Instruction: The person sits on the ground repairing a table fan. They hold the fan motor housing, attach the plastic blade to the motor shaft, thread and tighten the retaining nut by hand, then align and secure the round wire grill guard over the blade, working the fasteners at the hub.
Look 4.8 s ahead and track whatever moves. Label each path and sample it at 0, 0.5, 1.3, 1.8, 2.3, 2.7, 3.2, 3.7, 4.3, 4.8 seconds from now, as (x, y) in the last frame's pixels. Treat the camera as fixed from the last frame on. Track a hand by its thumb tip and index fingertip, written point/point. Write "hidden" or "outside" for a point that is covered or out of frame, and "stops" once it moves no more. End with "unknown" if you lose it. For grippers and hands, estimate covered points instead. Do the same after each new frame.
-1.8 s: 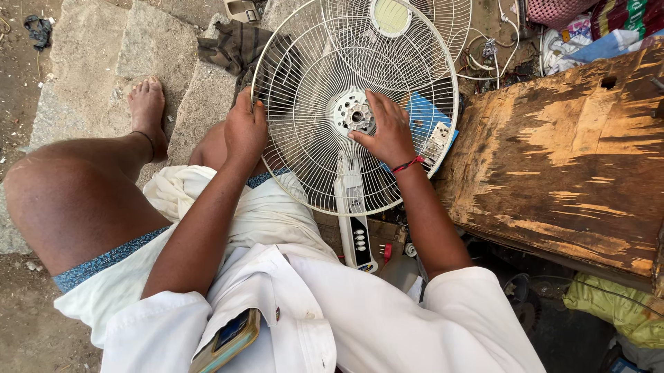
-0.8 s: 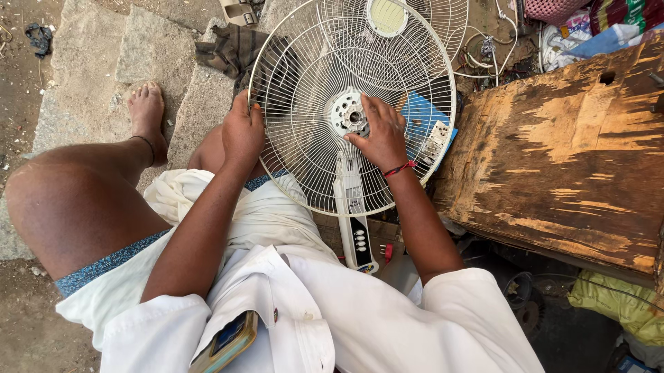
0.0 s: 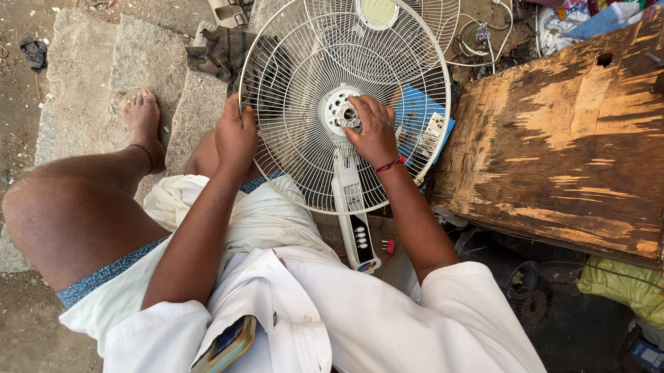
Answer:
white plastic retaining nut: (351, 115) (384, 120) (343, 150) (333, 158) (290, 113) (259, 85) (258, 91) (256, 89) (276, 115) (324, 167)
left hand: (248, 109)/(245, 96) (254, 105)/(234, 81) (328, 153)/(330, 149) (322, 159)/(324, 155) (284, 110)/(281, 109) (271, 88)/(263, 86) (269, 93)/(257, 91) (272, 102)/(258, 101) (286, 111)/(268, 111) (321, 174)/(305, 166)
right hand: (343, 132)/(351, 97) (394, 134)/(395, 100) (366, 146)/(344, 145) (343, 163)/(338, 157) (366, 173)/(369, 160) (374, 180)/(379, 168) (362, 179)/(370, 166) (354, 178)/(358, 165) (329, 180)/(338, 157) (316, 189)/(336, 157)

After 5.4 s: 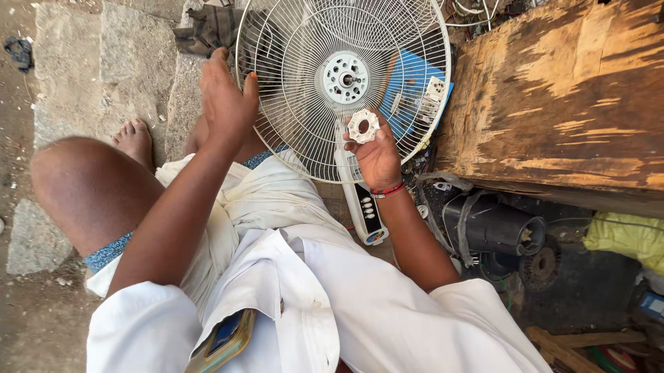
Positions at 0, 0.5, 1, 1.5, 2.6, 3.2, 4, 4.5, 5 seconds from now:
white plastic retaining nut: (363, 126) (369, 82) (350, 76) stops
left hand: (251, 74)/(222, 48) (245, 79)/(237, 63) stops
right hand: (381, 131)/(367, 109) (365, 95)/(379, 67) (346, 90)/(353, 57) (342, 90)/(352, 57) (344, 96)/(350, 63) (342, 96)/(350, 66) (345, 95)/(351, 65) (350, 98)/(345, 61) (336, 92)/(366, 63)

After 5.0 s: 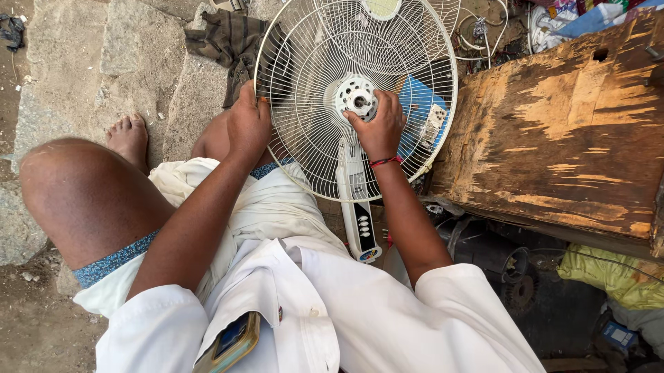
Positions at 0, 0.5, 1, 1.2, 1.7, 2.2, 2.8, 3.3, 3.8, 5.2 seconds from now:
right hand: (345, 115)/(377, 92) (349, 116)/(371, 91) (357, 121)/(362, 88) (359, 121)/(358, 88) (353, 122)/(362, 88) (344, 111)/(372, 92) (349, 114)/(369, 89) (355, 119)/(363, 80) (352, 118)/(387, 80) (355, 119)/(364, 87)

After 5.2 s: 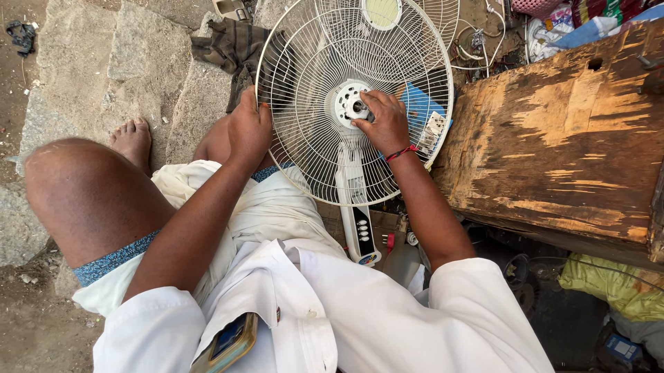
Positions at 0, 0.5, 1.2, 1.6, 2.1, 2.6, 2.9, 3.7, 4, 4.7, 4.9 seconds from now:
left hand: (264, 103)/(258, 88) (261, 105)/(256, 86) (260, 106)/(257, 91) (260, 105)/(257, 92) (261, 105)/(258, 90) (261, 105)/(259, 92) (261, 104)/(257, 91) (265, 112)/(259, 95) (264, 107)/(257, 90) (268, 113)/(264, 101) (268, 113)/(262, 99)
right hand: (354, 125)/(362, 94) (341, 121)/(368, 102) (350, 125)/(357, 97) (344, 122)/(362, 99) (352, 126)/(354, 95) (346, 121)/(362, 99) (346, 125)/(361, 91) (343, 114)/(367, 97) (343, 118)/(369, 92) (351, 120)/(363, 95) (348, 114)/(366, 98)

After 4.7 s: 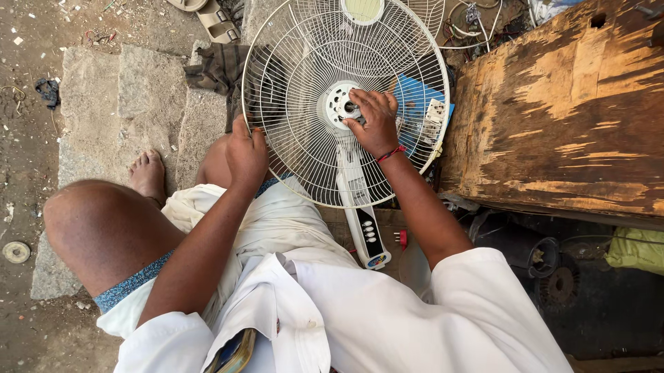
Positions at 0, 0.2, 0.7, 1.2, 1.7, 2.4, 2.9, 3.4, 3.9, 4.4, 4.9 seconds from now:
left hand: (256, 129)/(252, 117) (256, 130)/(250, 116) (255, 132)/(247, 117) (255, 128)/(250, 119) (249, 132)/(243, 122) (338, 122)/(335, 104) (341, 119)/(337, 103) (337, 124)/(338, 99) stops
right hand: (343, 122)/(351, 95) (340, 116)/(355, 98) (331, 117)/(355, 102) (335, 124)/(360, 94) (341, 126)/(348, 97) (342, 126)/(350, 99) (345, 130)/(349, 104) (344, 133)/(350, 103) (342, 132)/(347, 103) (341, 132)/(350, 107) (340, 133)/(349, 110)

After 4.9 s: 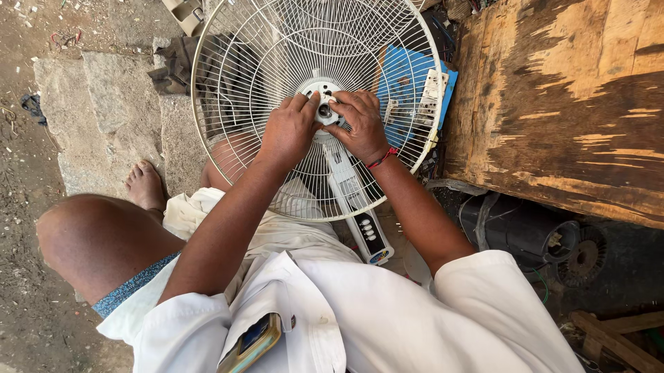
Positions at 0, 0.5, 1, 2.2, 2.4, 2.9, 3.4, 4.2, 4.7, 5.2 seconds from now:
left hand: (321, 124)/(315, 92) (317, 123)/(316, 91) (310, 125)/(315, 89) (315, 115)/(321, 89) (319, 116)/(325, 94) (318, 111)/(330, 89) (322, 122)/(313, 89) (321, 120)/(313, 90) stops
right hand: (323, 132)/(330, 106) (324, 131)/(330, 105) (324, 128)/(331, 103) (332, 127)/(338, 93) (333, 126)/(341, 94) (325, 124)/(344, 98) (322, 128)/(340, 94) (330, 124)/(329, 87) (329, 123)/(327, 87) (328, 122)/(323, 89)

